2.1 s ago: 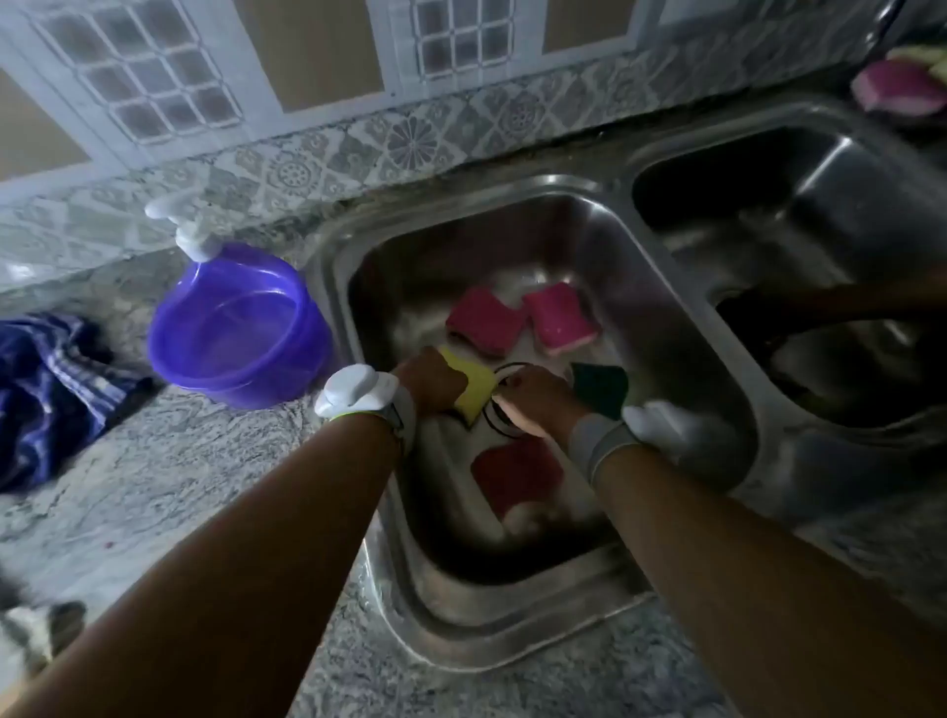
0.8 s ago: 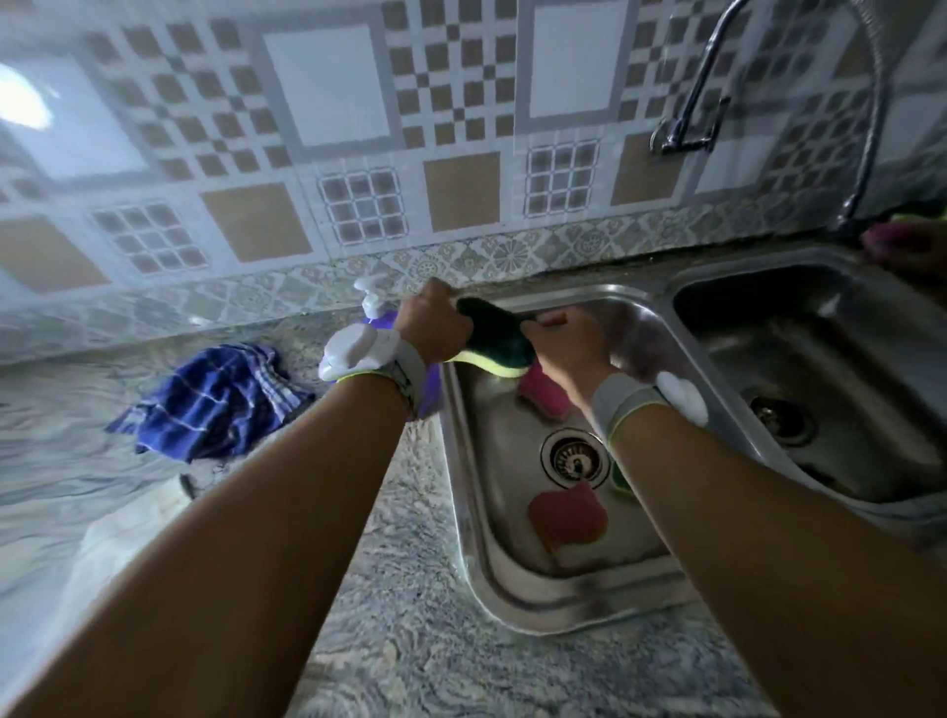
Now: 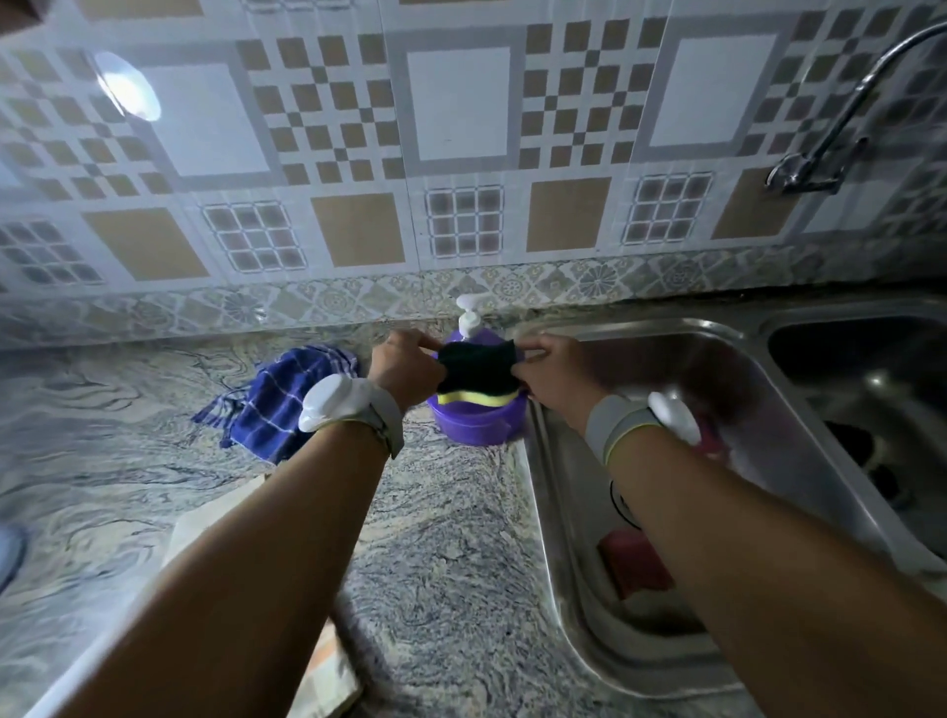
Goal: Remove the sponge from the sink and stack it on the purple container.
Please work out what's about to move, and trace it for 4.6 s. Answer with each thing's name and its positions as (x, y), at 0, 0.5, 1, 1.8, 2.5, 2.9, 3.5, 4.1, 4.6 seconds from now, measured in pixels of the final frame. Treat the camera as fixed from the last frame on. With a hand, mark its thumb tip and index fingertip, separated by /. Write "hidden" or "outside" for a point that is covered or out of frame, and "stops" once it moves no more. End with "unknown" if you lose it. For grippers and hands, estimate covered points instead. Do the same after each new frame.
green and yellow sponge: (478, 372) (479, 387) (480, 384) (474, 394) stops
green and yellow sponge: (721, 506) (721, 506) (721, 506) (721, 506) (725, 511) (716, 520) (706, 526) (699, 441) (547, 355)
left hand: (441, 374)/(445, 356) (442, 384)/(446, 371) (450, 374)/(444, 362) (714, 447)/(693, 457) (697, 514)/(684, 517) (701, 515)/(675, 515) (683, 526)/(673, 526) (667, 423)/(670, 405) (514, 341)/(511, 318)
right hand: (512, 371)/(510, 350) (513, 377)/(516, 363) (527, 374)/(522, 358) (755, 460)/(764, 468) (748, 528)/(742, 535) (732, 533)/(725, 541) (734, 522)/(736, 516) (731, 436)/(733, 446) (584, 356)/(589, 365)

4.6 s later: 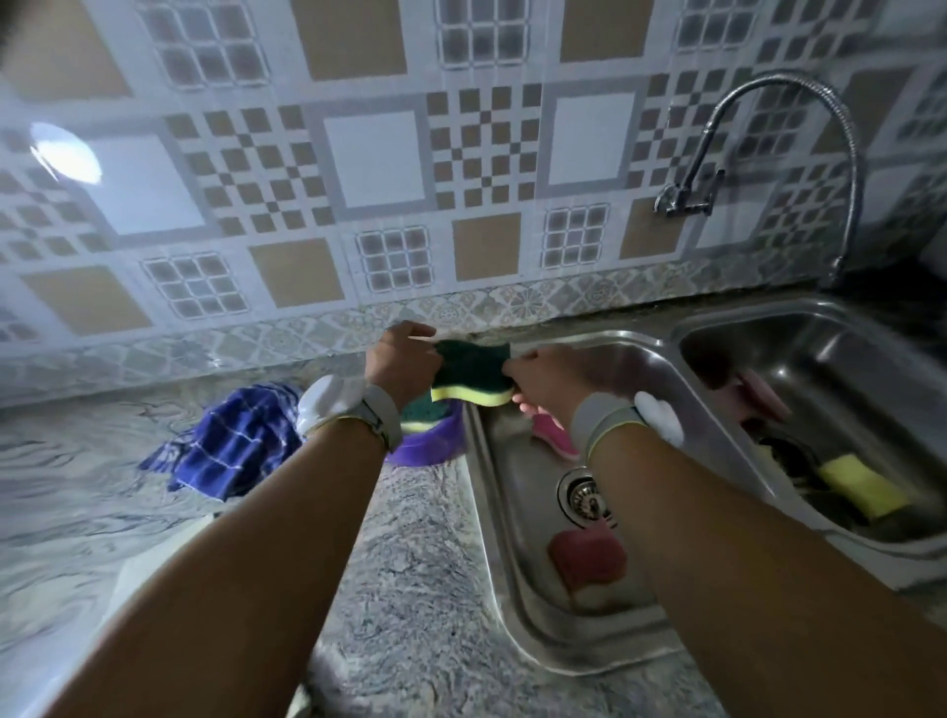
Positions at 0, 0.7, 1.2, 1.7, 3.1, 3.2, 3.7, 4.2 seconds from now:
green and yellow sponge: (473, 372) (414, 387) (412, 391) (408, 391) (412, 402) stops
pink and yellow sponge: (587, 558) (587, 558) (587, 558) (587, 558) (587, 558) (587, 558) (588, 562) (586, 529)
left hand: (442, 362)/(439, 342) (385, 390)/(382, 364) (382, 399)/(378, 377) (376, 398)/(376, 381) (575, 493)/(569, 503) (583, 510)/(571, 523) (581, 545)/(568, 559) (577, 510)/(568, 530)
right hand: (506, 370)/(510, 377) (454, 390)/(449, 383) (453, 386)/(445, 371) (447, 393)/(446, 385) (618, 484)/(626, 502) (622, 507)/(628, 526) (609, 525)/(617, 544) (620, 516)/(622, 535)

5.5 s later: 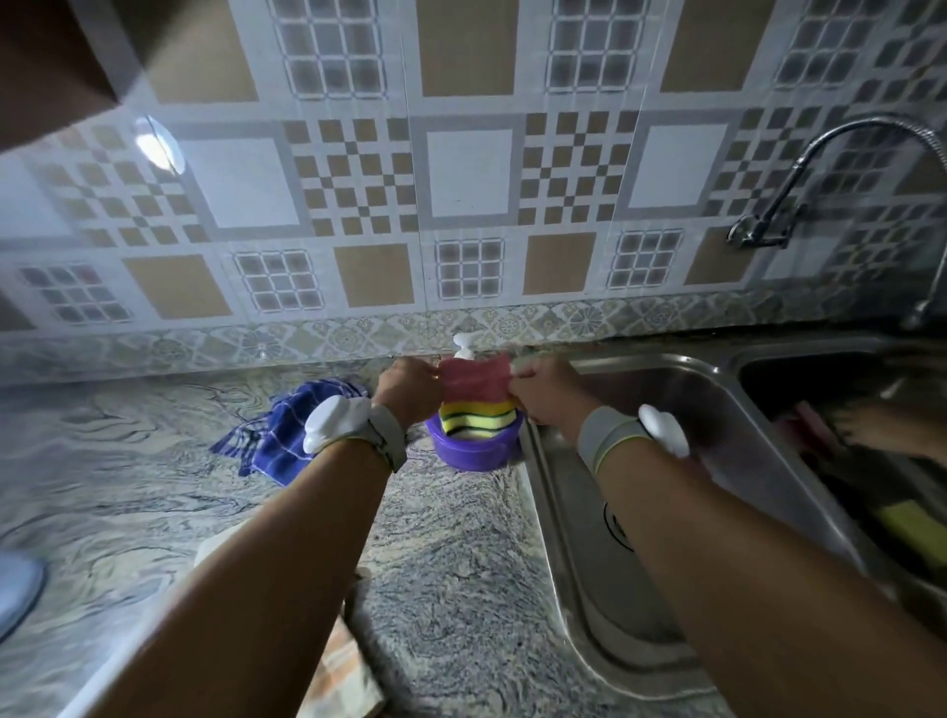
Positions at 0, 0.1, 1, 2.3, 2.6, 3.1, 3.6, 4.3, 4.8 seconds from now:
pink sponge: (617, 447) (617, 447) (617, 447) (612, 447) (630, 415) (572, 337) (473, 367) (476, 368) (473, 377)
left hand: (447, 386)/(448, 386) (451, 391)/(448, 387) (592, 354)/(597, 353) (594, 433)/(587, 440) (607, 401)/(599, 410) (540, 329)/(537, 344) (446, 376)/(443, 385) (449, 381)/(444, 373) (522, 333)/(525, 330)
right hand: (510, 386)/(512, 398) (511, 389)/(514, 399) (635, 363)/(632, 372) (631, 450)/(630, 451) (648, 414)/(648, 432) (608, 314)/(609, 337) (510, 370)/(504, 370) (512, 386)/(502, 370) (579, 341)/(584, 343)

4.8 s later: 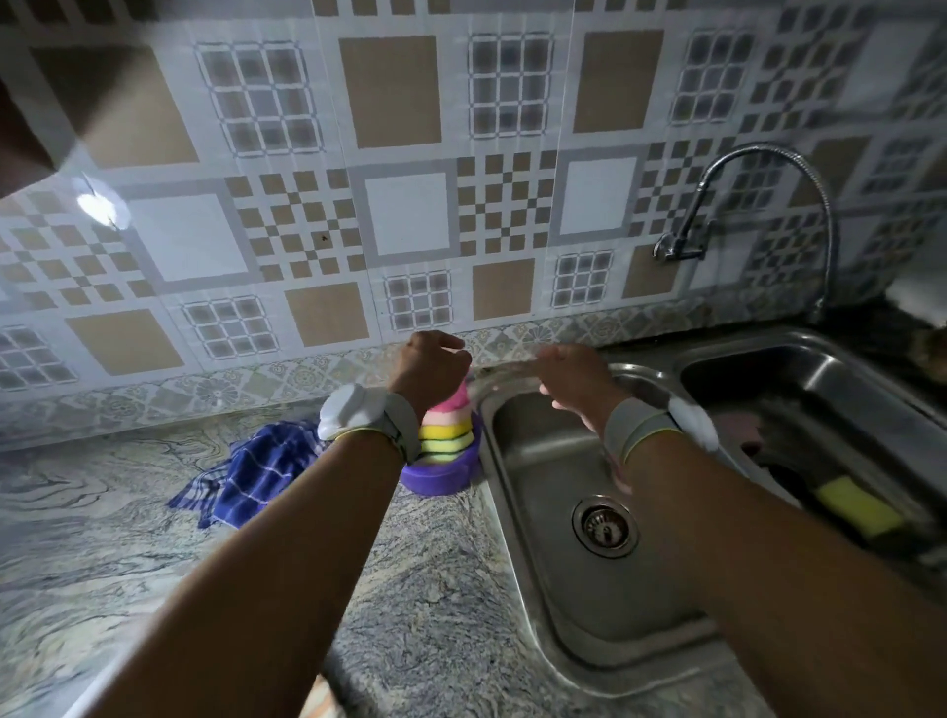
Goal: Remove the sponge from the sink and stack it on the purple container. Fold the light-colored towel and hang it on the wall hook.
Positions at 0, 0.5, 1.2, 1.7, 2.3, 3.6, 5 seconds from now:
pink sponge: (625, 464) (625, 464) (627, 458) (619, 454) (568, 350) (333, 438) (333, 438)
cream towel with orange stripes: (318, 699) (318, 699) (318, 699) (318, 699) (318, 699) (318, 699) (323, 524)
left hand: (465, 357)/(468, 354) (586, 401)/(592, 403) (614, 447)/(605, 446) (620, 434)/(610, 445) (546, 339)/(525, 350) (244, 484)/(251, 489) (218, 430)/(212, 428)
right hand: (518, 360)/(526, 361) (645, 412)/(639, 418) (647, 465)/(651, 472) (633, 456)/(638, 467) (594, 344)/(585, 359) (323, 450)/(330, 461) (244, 356)/(268, 357)

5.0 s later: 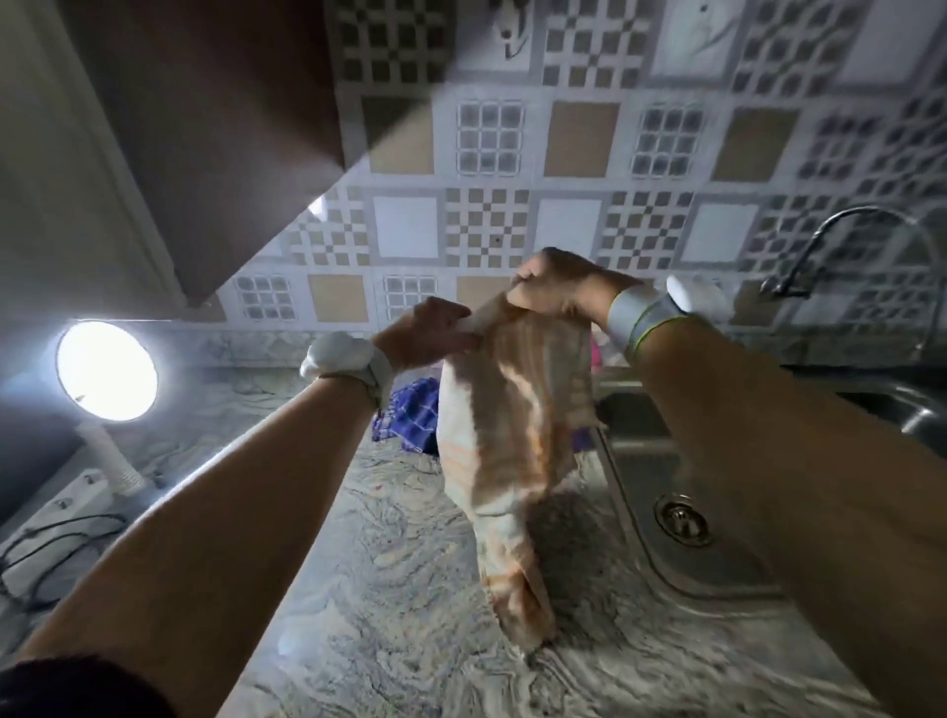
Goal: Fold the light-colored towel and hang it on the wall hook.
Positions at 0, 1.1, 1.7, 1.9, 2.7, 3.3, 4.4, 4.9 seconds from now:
cream towel with orange stripes: (511, 429) (455, 385) (427, 430) (469, 426) (466, 358) (463, 336) (457, 366) (474, 362)
left hand: (475, 345)/(463, 346) (425, 317)/(413, 321) (460, 268)/(460, 299) (457, 250)/(467, 283) (421, 215)/(433, 234) (455, 211)/(473, 233) (413, 245)/(413, 263) (383, 269)/(401, 257)
right hand: (513, 297)/(515, 303) (561, 242)/(558, 258) (527, 355)/(535, 393) (507, 429)/(519, 465) (499, 345)/(509, 371) (515, 368)/(510, 396) (537, 342)/(535, 330) (539, 300)/(538, 266)

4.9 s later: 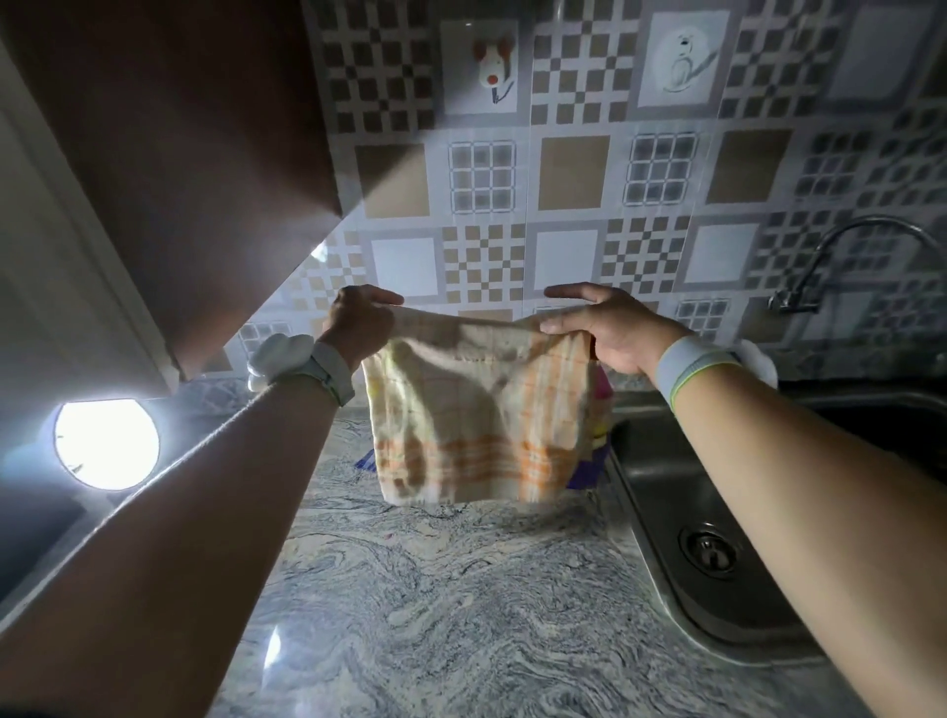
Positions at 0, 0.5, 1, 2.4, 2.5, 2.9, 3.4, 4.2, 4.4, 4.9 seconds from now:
cream towel with orange stripes: (481, 407) (482, 375) (467, 415) (514, 423) (513, 419) (512, 383) (511, 396) (486, 374) (486, 372) (497, 452)
left hand: (383, 314)/(401, 300) (372, 289)/(395, 283) (374, 320)/(379, 319) (432, 348)/(450, 363) (456, 349)/(457, 360) (492, 258)/(506, 316) (493, 263)/(511, 320) (506, 310)/(494, 298) (506, 294)/(494, 278) (489, 371)/(466, 366)
right hand: (544, 337)/(541, 301) (538, 289)/(538, 264) (541, 329)/(547, 306) (568, 342)/(543, 350) (559, 338)/(543, 341) (534, 313)/(506, 316) (513, 325)/(518, 336) (550, 334)/(552, 329) (518, 317)/(541, 323) (509, 389)/(520, 396)

